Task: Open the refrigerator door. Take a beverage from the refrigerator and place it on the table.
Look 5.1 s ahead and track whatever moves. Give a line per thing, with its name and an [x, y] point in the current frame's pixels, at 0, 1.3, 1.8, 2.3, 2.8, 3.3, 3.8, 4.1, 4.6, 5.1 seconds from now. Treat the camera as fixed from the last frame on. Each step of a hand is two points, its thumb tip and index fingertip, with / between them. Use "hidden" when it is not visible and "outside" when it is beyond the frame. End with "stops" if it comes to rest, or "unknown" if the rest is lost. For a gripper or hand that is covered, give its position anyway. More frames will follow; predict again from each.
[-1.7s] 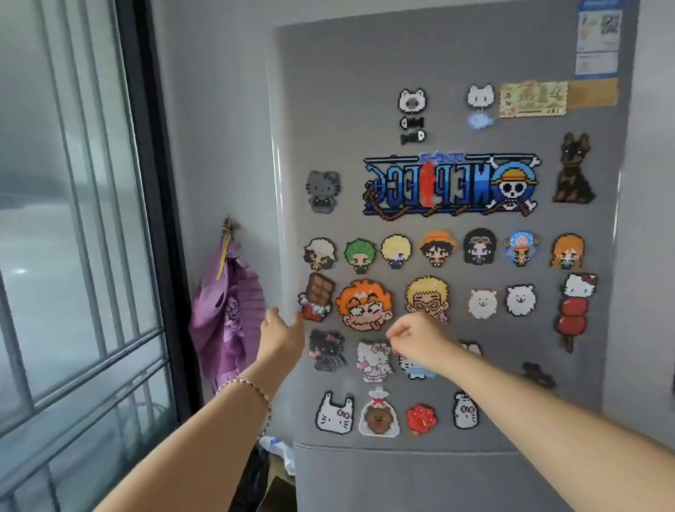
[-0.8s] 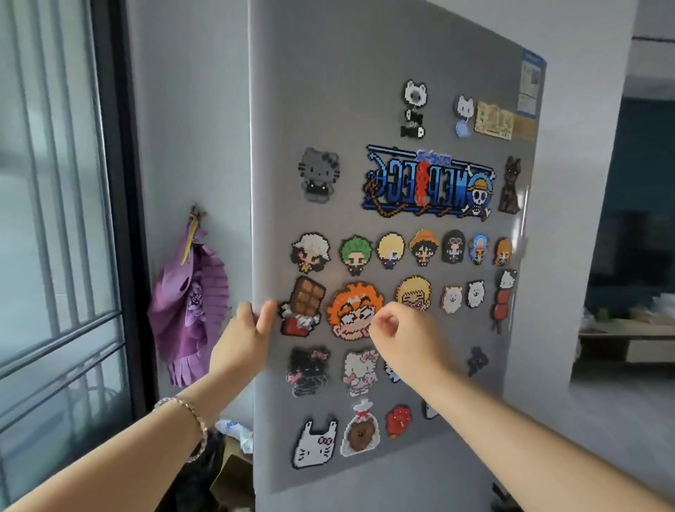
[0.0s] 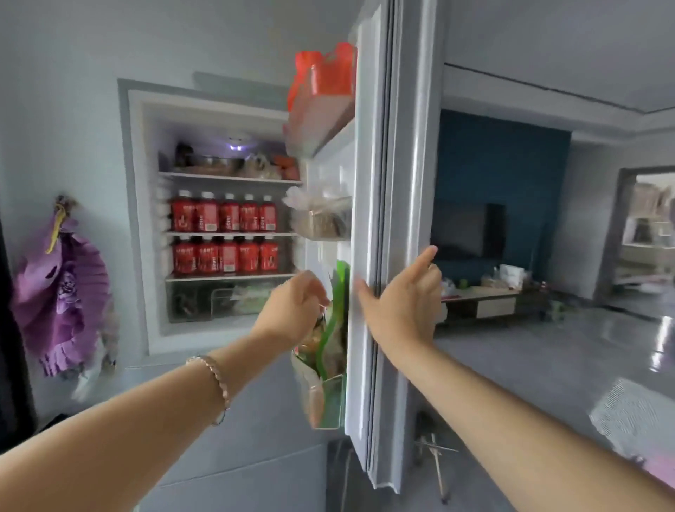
gray refrigerator door with magnets: [369, 238] [365, 225] [365, 225] hidden hidden hidden hidden hidden hidden hidden
red juice bottle: [184, 214] [184, 214] [184, 214] [188, 219] [194, 222] [192, 222] [144, 274] [53, 412] hidden hidden
red juice bottle: [208, 214] [208, 214] [208, 214] [212, 217] [222, 217] [221, 216] [188, 254] [110, 342] hidden hidden
red juice bottle: [250, 215] [250, 215] [250, 215] [251, 218] [249, 218] [248, 219] [217, 250] [144, 327] hidden hidden
left hand: [302, 298]/[324, 296] [208, 236]/[212, 240] [210, 211]/[208, 197] [222, 197]/[207, 192] [228, 200]/[223, 194] [226, 200]/[217, 194] [190, 223]/[173, 228] [106, 306]/[87, 320] unknown
right hand: [359, 273]/[436, 240] [248, 250]/[253, 256] [244, 224]/[244, 224] [241, 204]/[245, 190] [235, 199]/[243, 196] [236, 199]/[242, 197] [197, 219]/[198, 216] [103, 295]/[98, 295] unknown

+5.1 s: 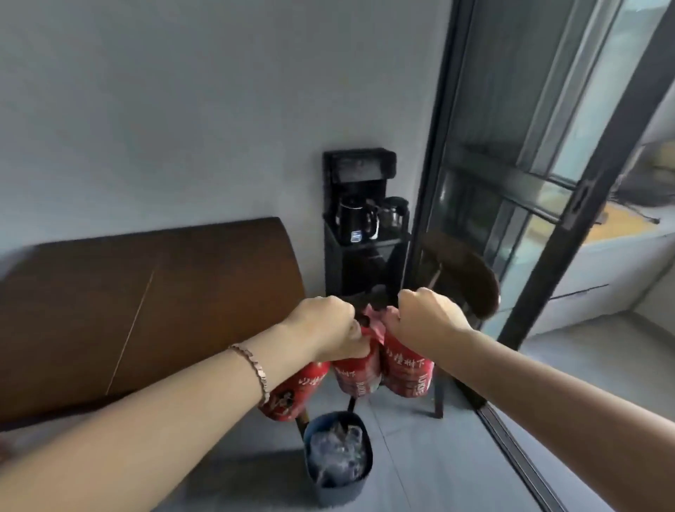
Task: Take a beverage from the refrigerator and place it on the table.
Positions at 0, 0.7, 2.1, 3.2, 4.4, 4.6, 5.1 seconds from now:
red juice bottle: [293, 391] [198, 303] [214, 231] [216, 218] [191, 207] [191, 207] hidden
red juice bottle: [356, 365] [233, 279] [231, 223] [228, 223] [228, 223] [228, 223] hidden
red juice bottle: [406, 361] [266, 272] [245, 217] [246, 217] [226, 207] [226, 207] hidden
left hand: [368, 327]/[343, 329] [234, 260]/[219, 263] [231, 216]/[225, 211] [233, 224]/[209, 207] [241, 199]/[240, 203] [282, 210]/[286, 212] outside
right hand: [386, 300]/[400, 307] [247, 247]/[257, 247] [226, 220]/[223, 212] [241, 222]/[250, 209] [254, 207]/[264, 209] [293, 220]/[305, 229] unknown

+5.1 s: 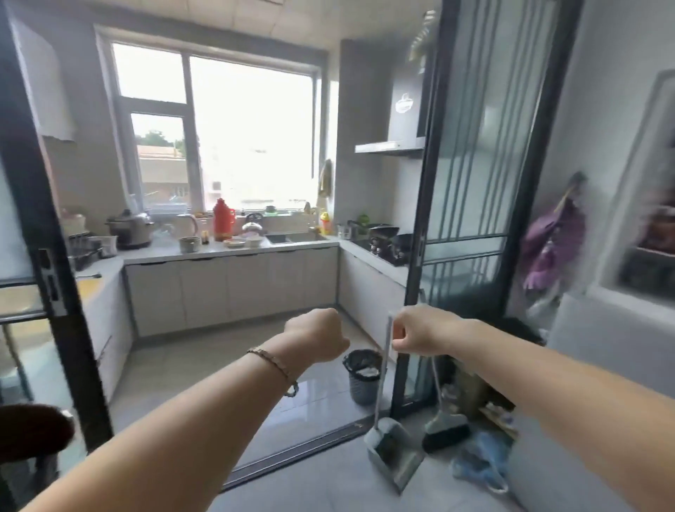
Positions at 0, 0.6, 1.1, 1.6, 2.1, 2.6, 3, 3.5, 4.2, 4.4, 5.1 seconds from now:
red juice bottle: hidden outside outside outside outside outside outside outside [530, 290] [478, 329] outside
red juice bottle: hidden outside outside outside outside outside outside outside [566, 271] [504, 300] outside
red juice bottle: hidden outside outside outside outside outside outside outside [606, 267] [541, 288] [308, 470]
left hand: [344, 334]/[335, 336] [595, 243]/[584, 247] outside outside outside outside outside outside [579, 246]/[565, 245] [513, 275]/[498, 273] [255, 491]/outside
right hand: [388, 343]/[392, 344] [655, 248]/[656, 255] outside outside outside outside outside outside [585, 241]/[585, 243] [517, 268]/[512, 267] [243, 462]/[237, 458]

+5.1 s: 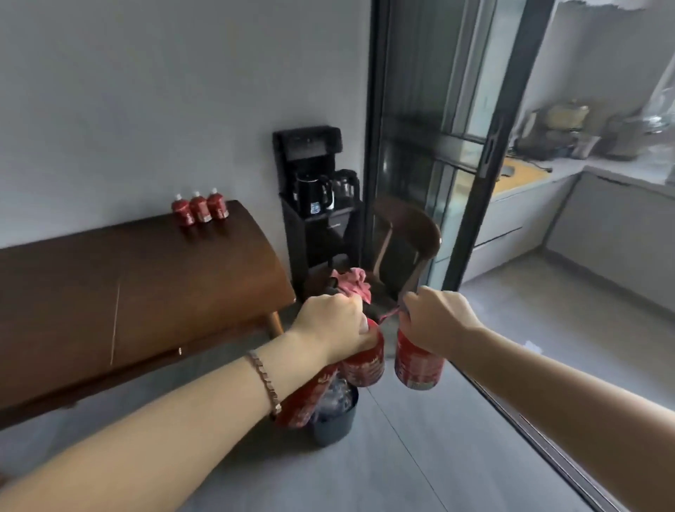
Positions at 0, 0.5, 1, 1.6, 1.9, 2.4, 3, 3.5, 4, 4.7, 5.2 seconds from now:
red juice bottle: [303, 398] [210, 296] [127, 280] [117, 246] [117, 242] [117, 236] [120, 235] [121, 235] [138, 225] stops
red juice bottle: [363, 356] [241, 261] [154, 255] [135, 229] [135, 227] [136, 226] [136, 226] [134, 220] stops
red juice bottle: [419, 358] [281, 257] [188, 243] [149, 219] [155, 218] [152, 211] stops
left hand: [379, 316]/[354, 306] [240, 238]/[221, 239] [151, 238]/[141, 240] [133, 218]/[126, 217] [135, 216]/[126, 215] [133, 211]/[127, 210] [125, 220]/[119, 215] [130, 232]/[118, 230] [148, 222]/[128, 217] [140, 220]/[129, 223] [172, 189]/[170, 194]
right hand: [396, 300]/[404, 302] [262, 230]/[270, 232] [174, 225]/[185, 227] [139, 210]/[148, 210] [146, 206]/[156, 205] [132, 230]/[122, 218] [133, 223]/[122, 209] [139, 218]/[128, 202] [161, 221]/[156, 217] [156, 213]/[157, 216] [185, 194]/[196, 198]

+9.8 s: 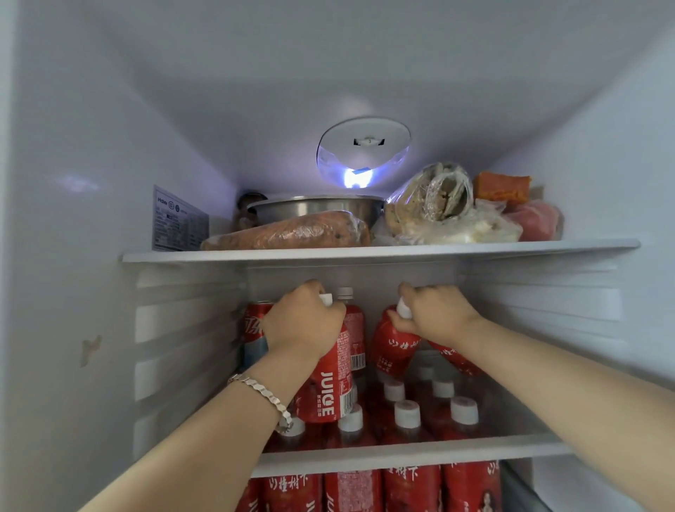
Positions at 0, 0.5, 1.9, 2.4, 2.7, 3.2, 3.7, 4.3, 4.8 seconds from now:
red juice bottle: [395, 340] [395, 368] hidden hidden hidden hidden hidden hidden hidden
red juice bottle: [460, 353] [492, 407] hidden hidden hidden hidden hidden hidden hidden
left hand: [337, 293]/[326, 301] [344, 319]/[330, 324] unknown
right hand: [383, 310]/[402, 289] [384, 359]/[411, 348] unknown

